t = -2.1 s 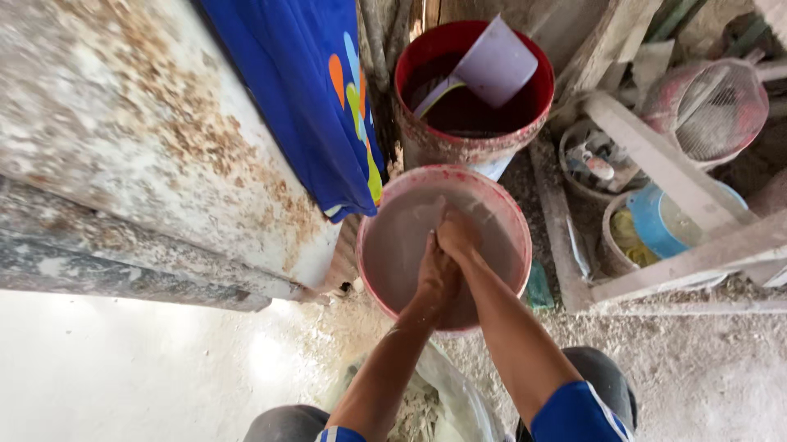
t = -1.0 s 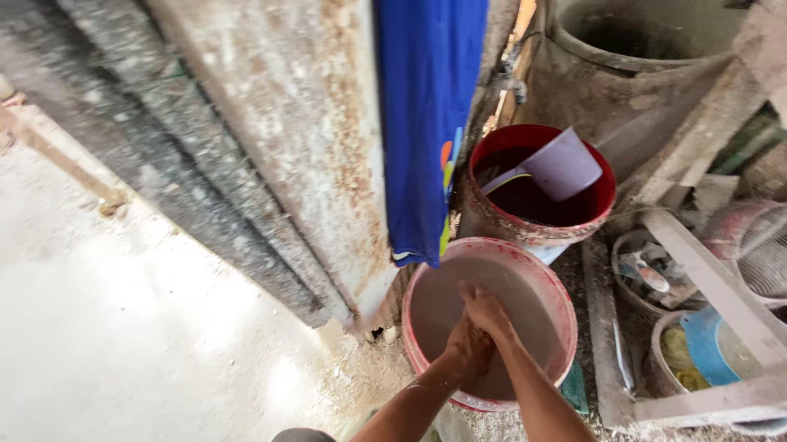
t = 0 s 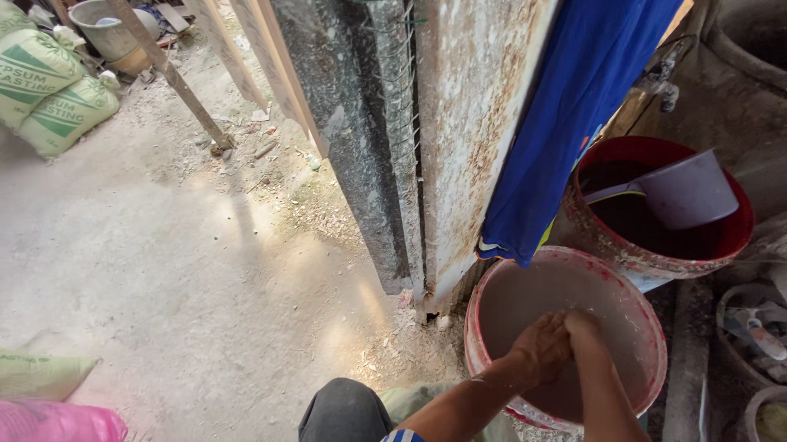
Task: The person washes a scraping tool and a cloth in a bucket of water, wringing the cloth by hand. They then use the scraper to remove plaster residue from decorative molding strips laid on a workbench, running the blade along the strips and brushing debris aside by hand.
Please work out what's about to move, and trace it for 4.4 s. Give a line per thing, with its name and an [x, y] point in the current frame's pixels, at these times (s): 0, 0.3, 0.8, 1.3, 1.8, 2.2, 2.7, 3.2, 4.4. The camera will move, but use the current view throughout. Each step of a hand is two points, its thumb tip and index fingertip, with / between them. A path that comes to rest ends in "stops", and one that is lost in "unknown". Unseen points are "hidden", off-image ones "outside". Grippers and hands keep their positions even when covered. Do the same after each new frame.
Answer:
left hand: [556, 365]/[568, 344] [562, 357]/[568, 331] [554, 360]/[554, 344] [551, 353]/[557, 330] [537, 362]/[551, 339] [506, 310]/[528, 300] [538, 300]/[544, 316] [567, 334]/[552, 331] [537, 308]/[531, 323]
right hand: [543, 301]/[544, 308] [535, 302]/[538, 304] [540, 294]/[532, 303] [539, 290]/[543, 299] [521, 306]/[544, 308] [468, 364]/[519, 341] [531, 291]/[519, 301] [538, 280]/[521, 284] [537, 296]/[514, 306]

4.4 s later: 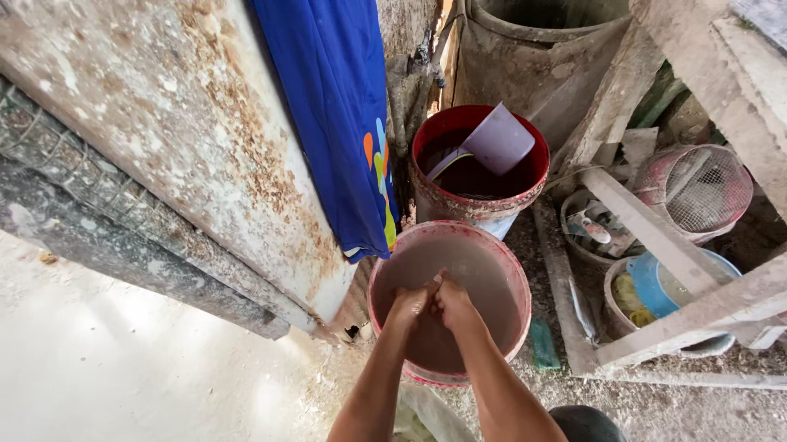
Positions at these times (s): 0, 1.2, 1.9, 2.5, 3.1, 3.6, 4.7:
green scrub brush: [542, 345] [542, 345] [542, 345] [527, 363] [603, 349] [443, 278] [451, 284]
dark blue flat scraper: hidden hidden hidden hidden hidden [428, 294] [433, 316]
left hand: [437, 276]/[437, 291] [447, 327]/[448, 299] [435, 346]/[434, 338] [431, 342]/[426, 339] [448, 310]/[441, 306] [427, 272]/[426, 262] [443, 300]/[440, 274]
right hand: [434, 266]/[419, 282] [436, 268]/[430, 286] [565, 278]/[562, 280] [524, 375]/[540, 359] [602, 361]/[603, 349] [436, 268]/[454, 256] [467, 259]/[465, 263]

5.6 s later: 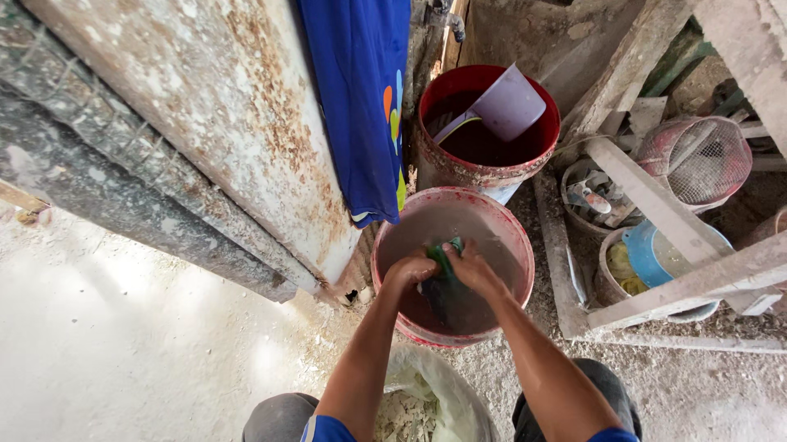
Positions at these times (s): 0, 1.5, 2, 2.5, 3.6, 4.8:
green scrub brush: [446, 260] [434, 289] [467, 262] [461, 247] [461, 245] [457, 254]
dark blue flat scraper: [434, 292] [428, 235] [436, 249] [438, 274] [439, 264] [430, 246]
left hand: [439, 260]/[441, 251] [425, 227]/[417, 208] [432, 244]/[404, 218] [442, 263]/[437, 259] [446, 271]/[448, 257] [432, 252]/[418, 224]
right hand: [445, 243]/[458, 244] [451, 246]/[450, 260] [475, 233]/[471, 250] [447, 235]/[461, 234] [457, 226]/[459, 234] [460, 223]/[449, 239]

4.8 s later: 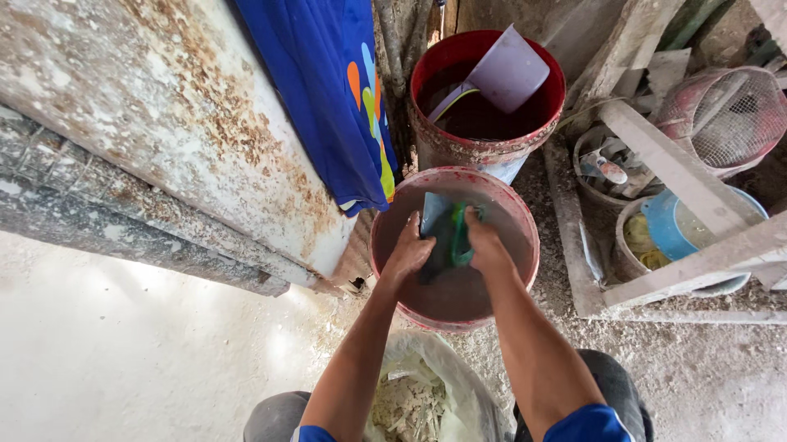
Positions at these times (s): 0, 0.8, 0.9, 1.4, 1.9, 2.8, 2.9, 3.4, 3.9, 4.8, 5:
green scrub brush: [461, 235] [438, 227] [450, 226] [466, 238] [467, 239] [480, 229] [470, 237] [469, 230] [446, 246] [447, 243] [469, 241]
dark blue flat scraper: [434, 227] [433, 256] [437, 252] [444, 234] [436, 226] [469, 239] [450, 258] [443, 254] [430, 237] [425, 254] [439, 239]
left hand: [435, 234]/[421, 205] [442, 239]/[437, 223] [445, 239]/[436, 217] [449, 234]/[445, 216] [436, 218]/[425, 191] [470, 247]/[475, 232] [462, 236]/[461, 233] [456, 231]/[449, 233] [438, 214]/[431, 212] [441, 238]/[446, 213] [445, 236]/[446, 213]
right hand: [463, 202]/[454, 219] [438, 209]/[452, 219] [447, 207]/[458, 222] [453, 205]/[462, 228] [461, 206]/[469, 230] [480, 197]/[462, 209] [466, 210]/[461, 219] [459, 215]/[457, 220] [438, 215]/[449, 241] [446, 214]/[450, 231] [465, 208]/[471, 233]

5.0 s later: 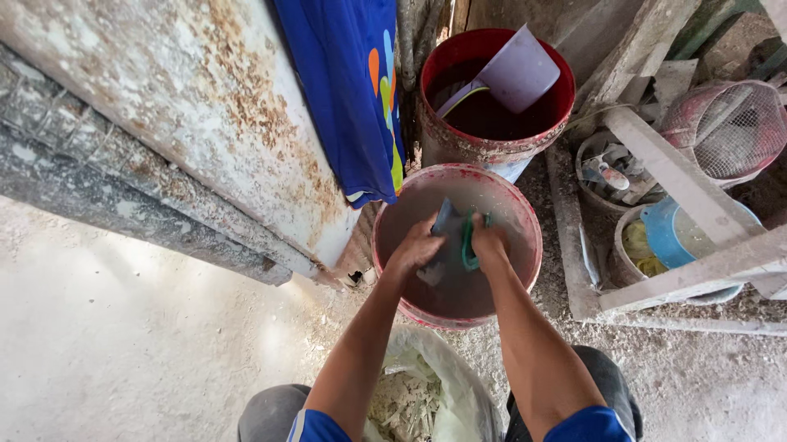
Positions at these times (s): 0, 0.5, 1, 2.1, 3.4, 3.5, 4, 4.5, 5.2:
green scrub brush: [470, 241] [465, 231] [464, 231] [474, 239] [460, 254] [466, 228] [470, 231] [471, 236] [448, 228]
dark blue flat scraper: [440, 237] [436, 223] [440, 256] [438, 232] [438, 219] [441, 227] [447, 253] [446, 235] [432, 250]
left hand: [447, 234]/[448, 211] [442, 201]/[442, 198] [441, 229]/[438, 217] [430, 222]/[425, 191] [437, 232]/[442, 203] [443, 231]/[446, 216] [441, 255]/[449, 233] [442, 240]/[439, 214] [446, 228]/[453, 214]
right hand: [467, 207]/[472, 233] [469, 200]/[474, 223] [452, 219]/[470, 215] [474, 203]/[467, 217] [463, 211]/[454, 226] [468, 205]/[453, 217] [457, 210]/[464, 221] [469, 207]/[469, 228] [441, 207]/[448, 221]

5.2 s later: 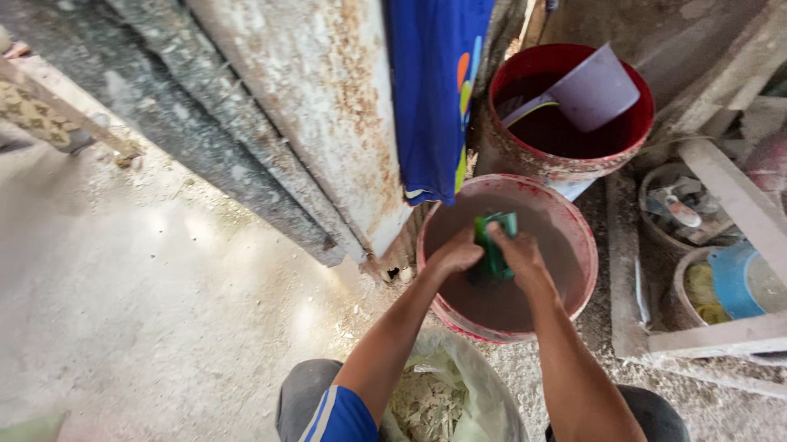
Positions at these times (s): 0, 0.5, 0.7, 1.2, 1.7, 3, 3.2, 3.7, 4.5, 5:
green scrub brush: [496, 243] [500, 255] [510, 248] [535, 245] [495, 245] [507, 281] [524, 274] [552, 244] [531, 242] [539, 238]
dark blue flat scraper: [477, 263] [479, 233] [485, 238] [490, 263] [476, 288] [520, 247] [500, 255] [478, 241] [486, 232] [492, 235]
left hand: [495, 242]/[504, 229] [489, 222]/[495, 207] [487, 217]/[494, 213] [481, 228]/[484, 237] [490, 267]/[492, 241] [518, 218]/[523, 224] [529, 248]/[497, 227] [479, 232]/[456, 218] [467, 247]/[463, 244] [471, 253]/[466, 244]
right hand: [493, 220]/[496, 236] [501, 229]/[500, 249] [511, 219]/[513, 246] [526, 220]/[533, 224] [500, 222]/[497, 242] [519, 232]/[500, 251] [532, 229]/[519, 241] [521, 232]/[574, 248] [520, 236]/[564, 228] [529, 246]/[563, 226]

